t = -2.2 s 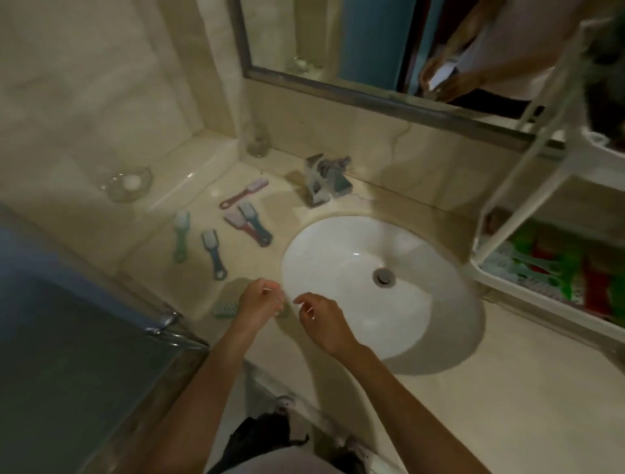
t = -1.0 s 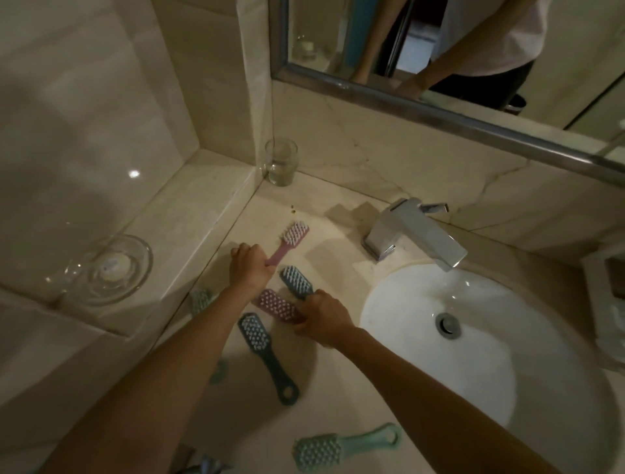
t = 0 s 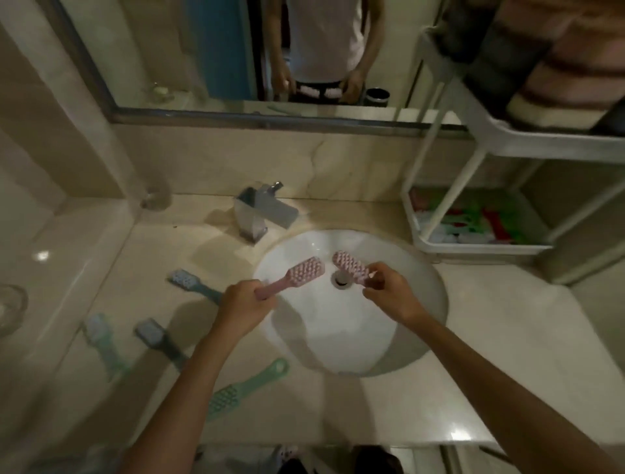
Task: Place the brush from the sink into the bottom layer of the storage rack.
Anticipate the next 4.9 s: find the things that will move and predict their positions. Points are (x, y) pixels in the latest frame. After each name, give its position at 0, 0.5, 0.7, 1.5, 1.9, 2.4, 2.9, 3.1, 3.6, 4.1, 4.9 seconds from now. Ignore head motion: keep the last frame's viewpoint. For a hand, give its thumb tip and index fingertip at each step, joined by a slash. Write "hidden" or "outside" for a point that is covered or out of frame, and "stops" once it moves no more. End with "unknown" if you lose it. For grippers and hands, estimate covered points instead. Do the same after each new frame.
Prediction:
pink scrub brush: (283, 282) (459, 246) (461, 235) (448, 224) (446, 223) (496, 210) (470, 216) (467, 216) (463, 218) stops
pink scrub brush: (364, 275) (521, 234) (506, 218) (472, 228) (472, 229) (467, 229) stops
left hand: (271, 294)/(264, 304) (441, 260)/(439, 264) (452, 250)/(443, 256) (450, 237)/(436, 245) (443, 237)/(435, 244) (488, 238)/(475, 239) (452, 240)/(444, 224) (451, 241)/(441, 225) (449, 239)/(445, 225) (457, 241)/(455, 234) (196, 384)/(200, 395)
right hand: (365, 291)/(363, 274) (519, 247)/(514, 236) (509, 225)/(495, 213) (482, 227)/(460, 219) (479, 221)/(460, 220) (486, 206)/(485, 205) (463, 216)/(464, 203) (465, 215)/(460, 206) (473, 212)/(456, 208) (490, 225)/(476, 209) (260, 363)/(248, 355)

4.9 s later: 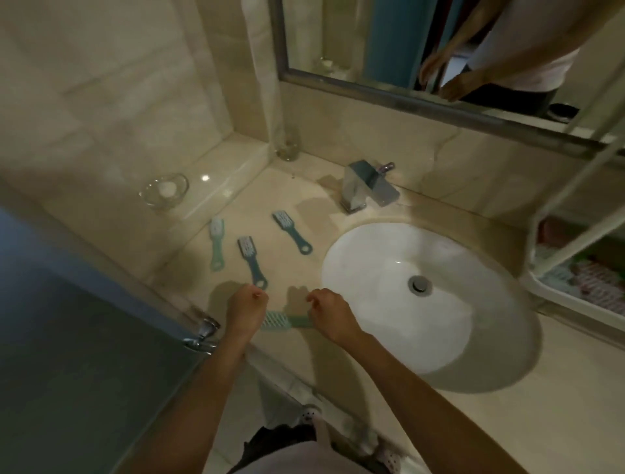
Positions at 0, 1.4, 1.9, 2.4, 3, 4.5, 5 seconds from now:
dark blue scrub brush: (291, 232) (386, 252) outside outside outside outside outside
dark blue scrub brush: (252, 261) (324, 247) (561, 321) (623, 284) (617, 274) outside outside
left hand: (263, 295)/(262, 306) (320, 255)/(319, 256) (550, 325)/(543, 326) (614, 294)/(610, 288) (610, 285)/(604, 279) (603, 292)/(621, 270) (594, 296)/(608, 273)
right hand: (314, 306)/(307, 297) (393, 264)/(399, 261) outside outside outside outside outside

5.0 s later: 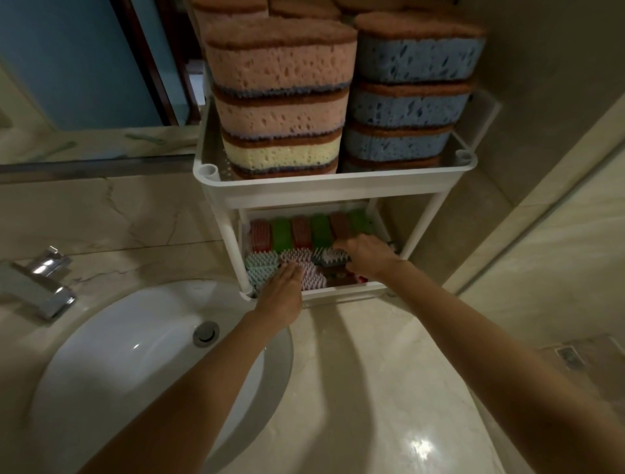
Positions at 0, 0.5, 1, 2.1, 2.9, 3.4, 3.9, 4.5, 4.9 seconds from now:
mint green scrub brush: hidden hidden hidden outside outside outside (221, 395) (342, 286) (349, 273)
mint green scrub brush: outside outside outside outside outside outside (194, 369) (302, 263) (287, 257)
left hand: (293, 283)/(298, 255) (292, 288)/(298, 252) (288, 285)/(297, 252) outside outside outside (214, 387)/(196, 410) (314, 270)/(307, 293) (297, 260)/(290, 282)
right hand: (349, 258)/(333, 245) (349, 264)/(331, 252) (350, 272)/(339, 246) outside outside (37, 402)/(83, 361) (259, 348)/(273, 341) (342, 279)/(335, 264) (357, 269)/(348, 261)

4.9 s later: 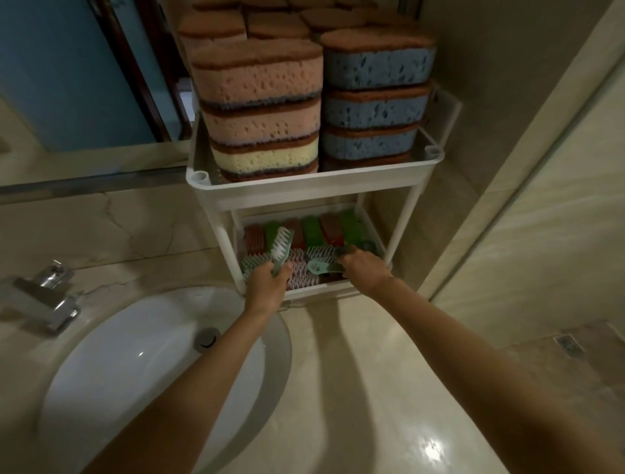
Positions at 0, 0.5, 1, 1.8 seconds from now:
mint green scrub brush: (338, 267) (336, 274) (355, 265) (355, 265)
mint green scrub brush: (279, 256) (282, 259) (317, 266) (343, 256)
left hand: (289, 259)/(283, 279) (294, 262)/(283, 280) (313, 273)/(311, 286) (309, 256)/(319, 264)
right hand: (348, 266)/(339, 259) (343, 268)/(343, 272) (334, 284)/(319, 261) (358, 253)/(349, 247)

